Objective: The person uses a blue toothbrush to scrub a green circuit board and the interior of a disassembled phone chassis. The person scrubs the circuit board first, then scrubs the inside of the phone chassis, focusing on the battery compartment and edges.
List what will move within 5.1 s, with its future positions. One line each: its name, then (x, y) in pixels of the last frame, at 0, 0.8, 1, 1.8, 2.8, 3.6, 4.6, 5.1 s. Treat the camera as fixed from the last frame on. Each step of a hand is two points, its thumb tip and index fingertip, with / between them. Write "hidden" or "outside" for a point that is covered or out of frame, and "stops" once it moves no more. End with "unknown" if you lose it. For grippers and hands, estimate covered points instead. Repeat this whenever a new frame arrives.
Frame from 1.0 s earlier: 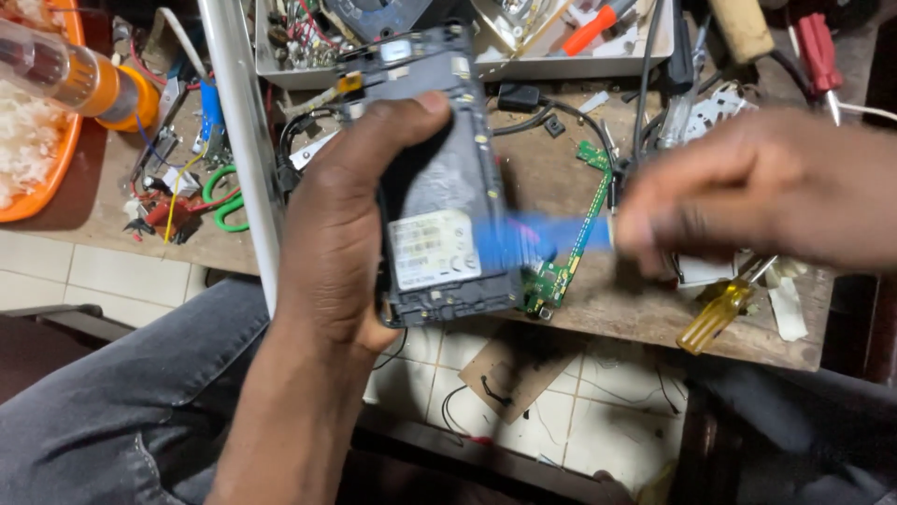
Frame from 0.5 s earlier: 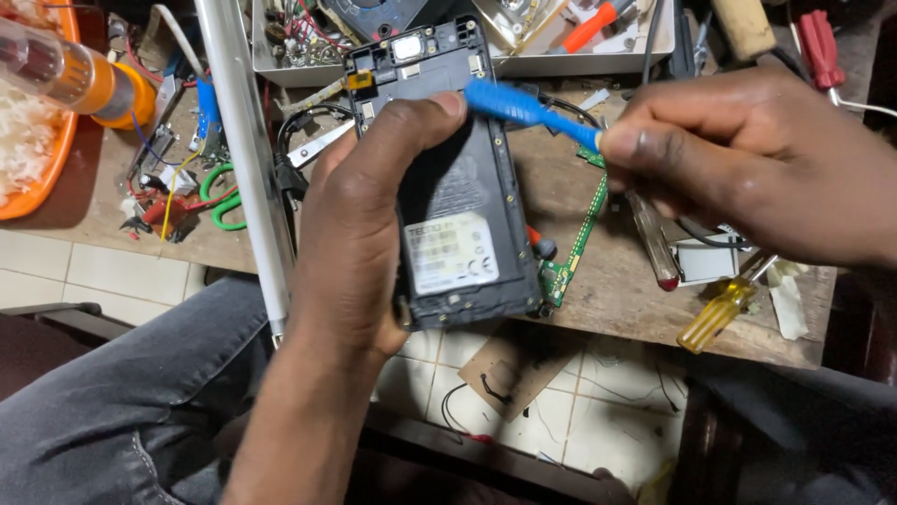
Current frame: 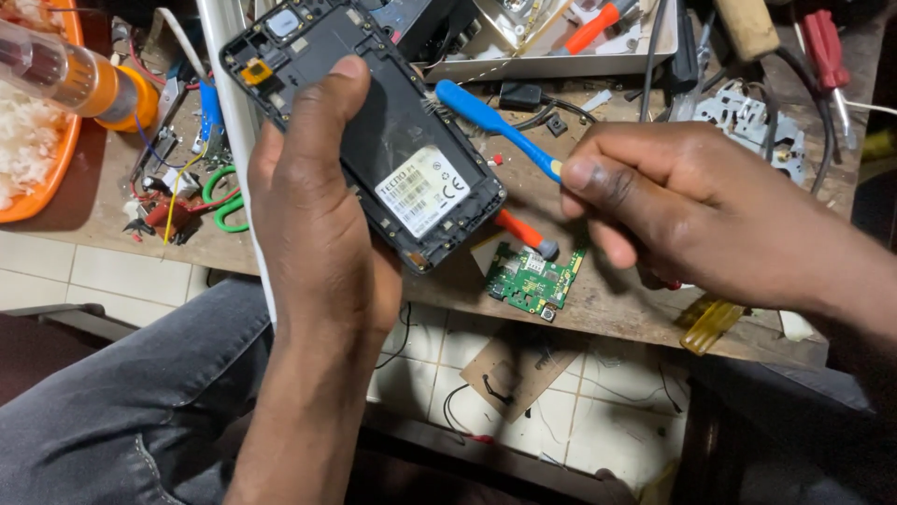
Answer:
black phone chassis with white label: (367, 129) (389, 134) (456, 191) (502, 212) (487, 146) (495, 157) (482, 213) (439, 210)
blue toothbrush: (527, 146) (511, 143) (527, 123) (557, 92) (573, 122) (559, 187) (610, 131) (517, 306)
left hand: (359, 81)/(357, 62) (395, 87)/(385, 73) (451, 118)/(448, 111) (498, 137)/(517, 139) (513, 193)/(524, 110) (549, 218)/(503, 76) (440, 131)/(552, 130) (410, 93)/(497, 111)
right hand: (579, 174)/(580, 235) (560, 178)/(580, 251) (567, 171)/(563, 229) (598, 136)/(599, 204) (621, 145)/(633, 209) (611, 181)/(631, 247) (650, 151)/(663, 223) (588, 273)/(590, 314)

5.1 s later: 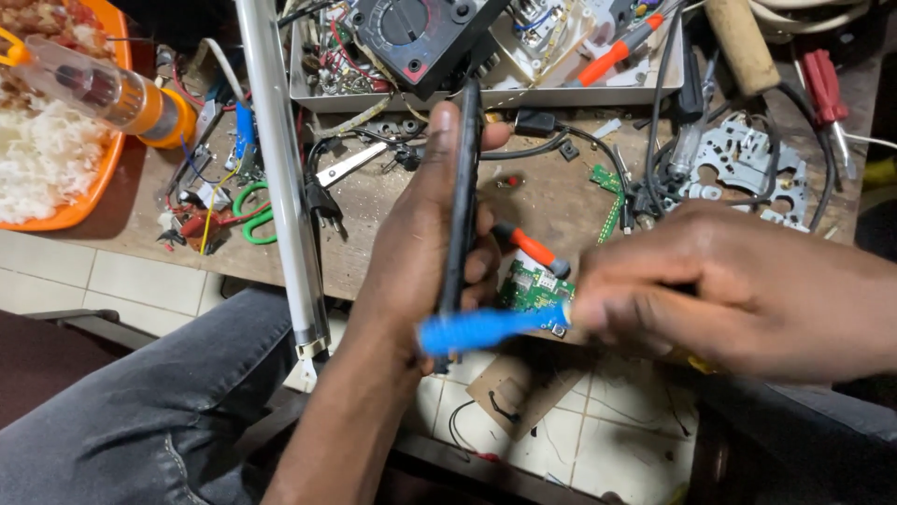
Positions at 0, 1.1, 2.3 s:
black phone chassis with white label: (460, 224) (474, 237) (477, 234)
blue toothbrush: (533, 320) (548, 230) (605, 136)
left hand: (438, 114)/(516, 130) (447, 113)/(503, 129) (482, 137)/(533, 193)
right hand: (604, 290)/(605, 329) (607, 233)/(626, 286) (666, 182)/(647, 244)

